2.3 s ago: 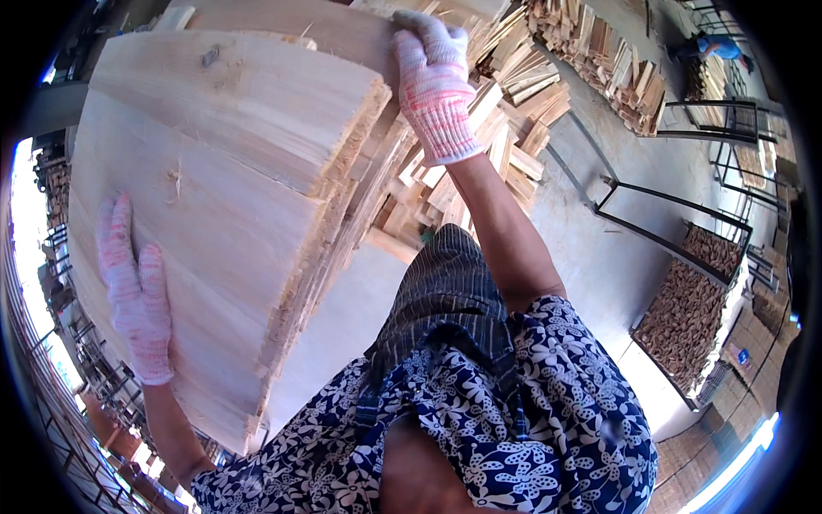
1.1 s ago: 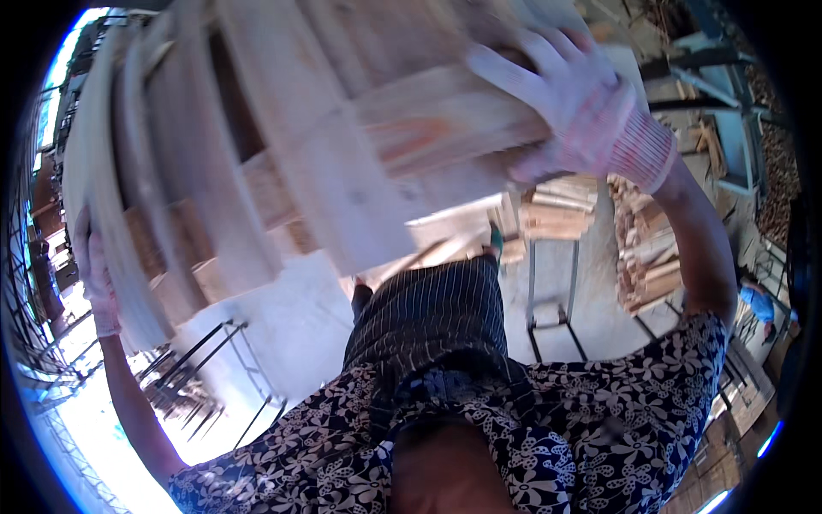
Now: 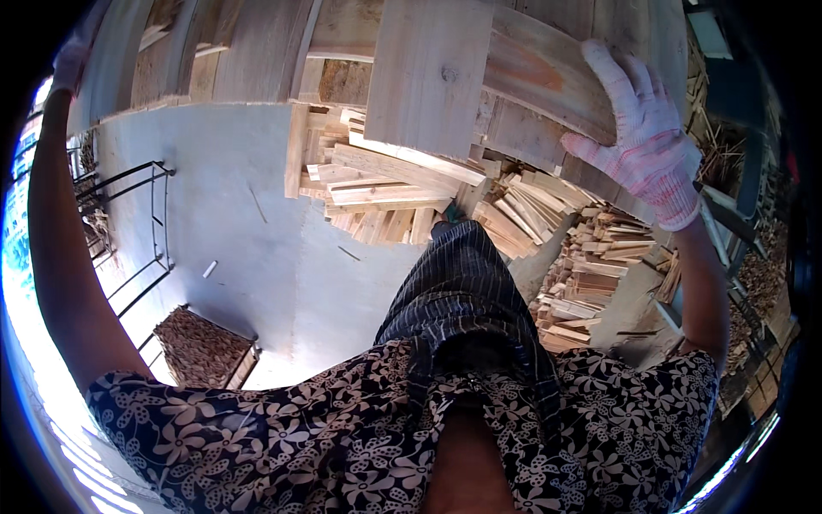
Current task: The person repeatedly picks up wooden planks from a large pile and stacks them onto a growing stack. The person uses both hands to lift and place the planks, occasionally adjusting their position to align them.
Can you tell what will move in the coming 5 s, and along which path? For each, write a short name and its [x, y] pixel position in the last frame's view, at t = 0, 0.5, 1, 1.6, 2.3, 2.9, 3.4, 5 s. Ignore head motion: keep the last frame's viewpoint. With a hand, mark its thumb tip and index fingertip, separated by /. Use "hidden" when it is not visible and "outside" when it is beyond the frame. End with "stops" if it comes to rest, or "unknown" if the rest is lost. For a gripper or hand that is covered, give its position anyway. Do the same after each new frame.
wooden plank with reddish streak: [520, 62] [436, 91] hidden hidden hidden hidden hidden hidden
bunch of wide pinkish planks: [392, 167] [392, 167] [392, 167] [392, 167] [400, 160] [394, 224] [424, 238] outside
bunch of pale and brown planks: [414, 154] [414, 154] [414, 154] [414, 154] [407, 142] [407, 204] [441, 218] [748, 111]
right hand: [584, 134]/[590, 48] [582, 143]/[590, 56] [570, 175]/[583, 116] [465, 161]/[468, 130] [461, 170]/[470, 140] [458, 204]/[460, 186] [462, 223]/[466, 207] [676, 61]/[700, 42]

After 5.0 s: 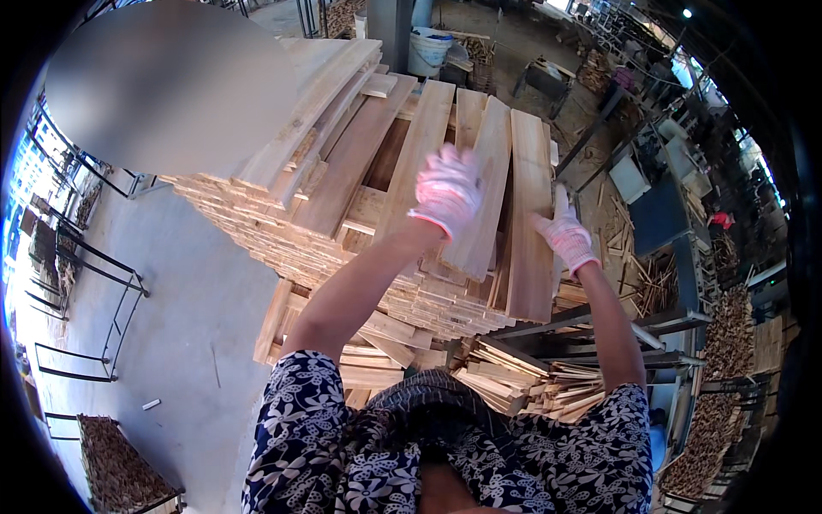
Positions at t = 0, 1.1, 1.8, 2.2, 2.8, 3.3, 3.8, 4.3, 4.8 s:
bunch of wide pinkish planks: [478, 193] [489, 179] [382, 177] [395, 166] [385, 170] stops
bunch of pale and brown planks: [530, 212] [512, 194] [512, 194] [512, 194] [476, 195] [467, 209] hidden hidden hidden
bundle of narrow wooden planks: [339, 314] [339, 314] [339, 314] [339, 314] [339, 314] [339, 314] [339, 314] [346, 317] [361, 320]
left hand: [482, 186]/[462, 161] [302, 127]/[272, 103] [302, 140]/[272, 114] [305, 119]/[279, 97] [298, 127]/[271, 107] [171, 200]/[149, 177] [365, 393]/[366, 391] [398, 353]/[398, 355] [417, 340]/[417, 339]
right hand: [528, 217]/[553, 193] [472, 156]/[496, 130] [375, 152]/[406, 142] [397, 145]/[422, 133] [473, 176]/[493, 160] [477, 151]/[502, 134] [387, 375]/[377, 357] [369, 322]/[369, 296] [408, 336]/[404, 312]

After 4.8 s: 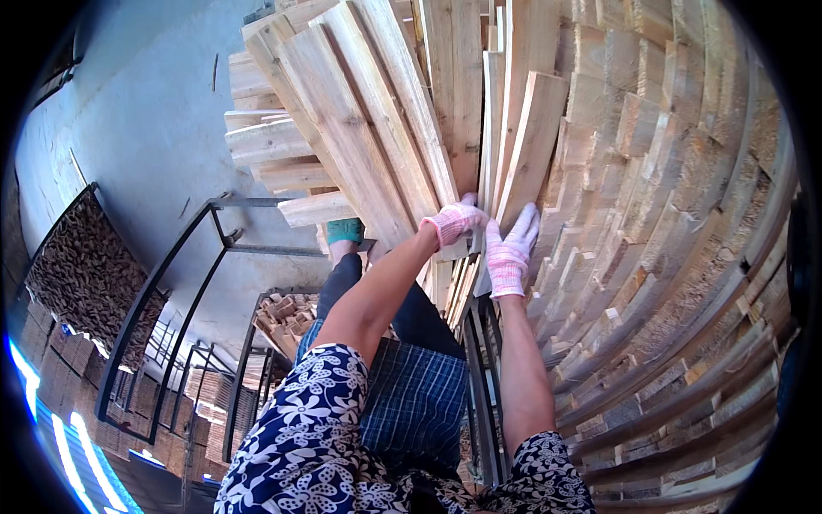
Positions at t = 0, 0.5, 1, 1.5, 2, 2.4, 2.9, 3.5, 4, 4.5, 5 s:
bundle of narrow wooden planks: [516, 148] [514, 157] [507, 196] [430, 413] [410, 445] hidden hidden hidden hidden hidden outside
left hand: [480, 226]/[481, 221] [460, 239]/[478, 231] [487, 273]/[476, 239] [448, 420]/[408, 368] [424, 399]/[391, 325] unknown
right hand: [490, 222]/[534, 205] [491, 222]/[526, 202] [498, 242]/[526, 211] [461, 364]/[443, 342] [433, 323]/[416, 297] unknown

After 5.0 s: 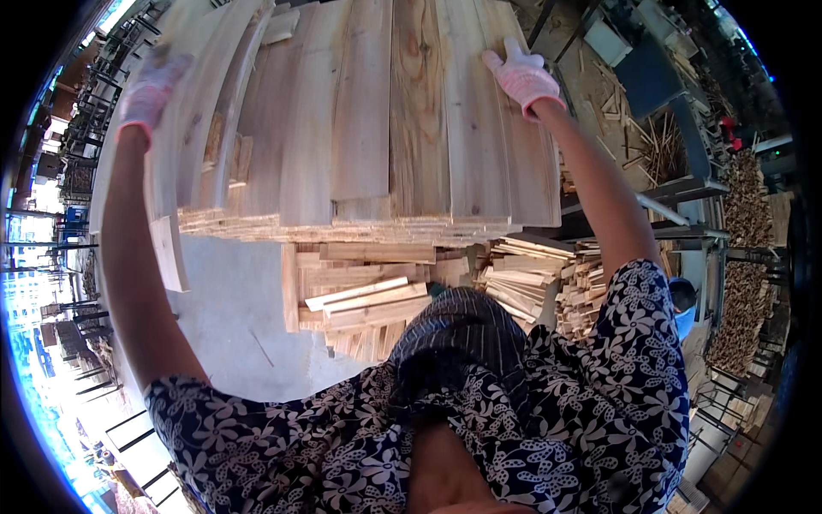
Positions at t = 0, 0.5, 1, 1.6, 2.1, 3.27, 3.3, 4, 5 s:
bundle of narrow wooden planks: [520, 128] [498, 139] stops
bunch of long pale planks: [161, 141] [217, 310] [364, 219] [339, 244] [339, 244] [407, 84] [411, 90] [384, 70] [377, 31]
left hand: [186, 60]/[164, 43] [202, 299]/[210, 275] [368, 218]/[335, 206] [414, 244]/[373, 226] [367, 236]/[360, 237] [467, 217]/[436, 163] [471, 224]/[441, 170] [438, 252]/[420, 216] [384, 288]/[366, 257]
right hand: [496, 58]/[502, 48] [496, 74]/[502, 48] [504, 64]/[521, 43] outside [362, 10]/outside [508, 135]/[477, 90] [508, 144]/[473, 100] [438, 97]/[404, 54] [362, 61]/[343, 27]

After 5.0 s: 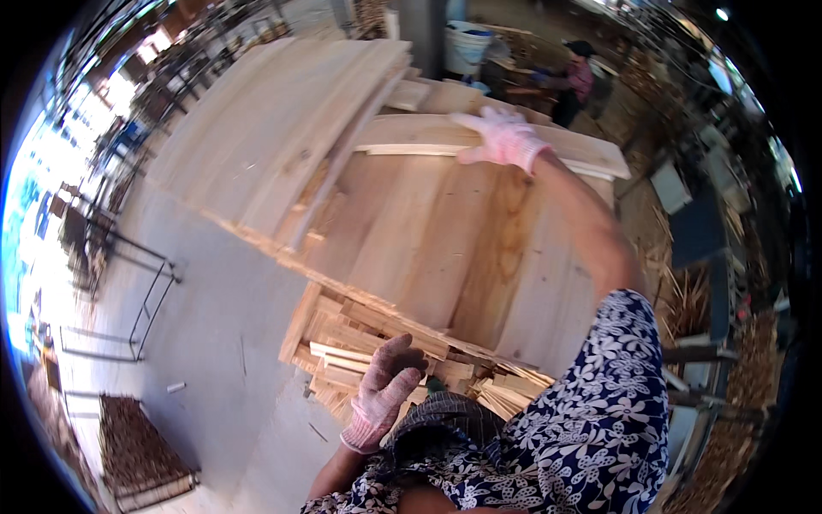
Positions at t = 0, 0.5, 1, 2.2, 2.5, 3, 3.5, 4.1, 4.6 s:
bunch of long pale planks: [488, 139] [472, 122] [515, 128] stops
bunch of knotted tan planks: hidden hidden [345, 386] [377, 389] [377, 424] [405, 421] [278, 390] [239, 288] [374, 208]
bunch of cream wooden planks: hidden hidden [312, 376] [373, 367] [384, 397] [409, 399] [296, 368] [438, 266] [461, 253]
left hand: [413, 374]/[405, 340] [403, 387]/[398, 364] [385, 414]/[388, 414] [394, 393]/[398, 390] [390, 424]/[402, 426] [412, 419]/[418, 419] [302, 416]/[292, 406] [270, 391]/[239, 348] [357, 233]/[344, 162]
right hand: [464, 160]/[458, 118] [488, 138]/[486, 101] [398, 403]/[385, 378] [400, 380]/[406, 365] [409, 401]/[420, 400] [413, 403]/[416, 381] [374, 411]/[358, 362] [506, 308]/[504, 245] [494, 293]/[489, 231]

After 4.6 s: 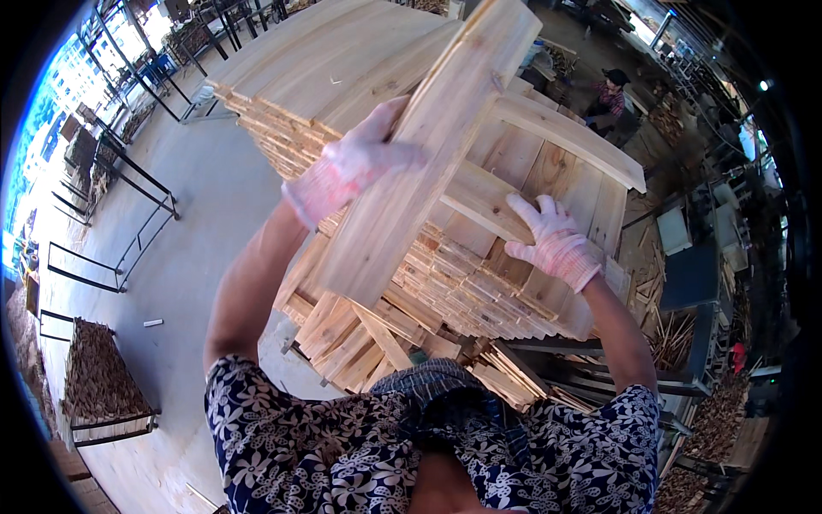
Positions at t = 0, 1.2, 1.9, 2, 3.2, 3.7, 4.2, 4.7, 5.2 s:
bunch of knotted tan planks: [424, 154] [440, 111] hidden hidden hidden hidden hidden hidden hidden
bunch of cream wooden planks: [495, 206] [476, 207] hidden hidden hidden hidden hidden hidden hidden
bunch of yellowish wooden planks: [360, 303] [360, 303] [360, 303] [360, 303] [368, 311] [375, 310] [360, 322] [365, 320] [350, 322]
bunch of brownish wooden planks: [375, 292] [375, 292] [375, 292] [375, 292] [406, 298] [401, 294] [386, 310] [390, 303] [378, 310]
left hand: [425, 158]/[417, 104] [398, 156]/[341, 160] [376, 201]/[345, 185] [362, 263]/[352, 254] [390, 332]/[383, 336] [402, 329]/[385, 341] [378, 343]/[367, 350] [382, 338]/[369, 344] [364, 336]/[359, 339]
right hand: [513, 251]/[516, 197] [459, 82]/[458, 85] [465, 95]/[482, 85] [439, 167]/[454, 136] [445, 329]/[453, 336] [435, 320]/[447, 316] [404, 348]/[420, 336] [400, 328]/[410, 332] [389, 347]/[388, 345]

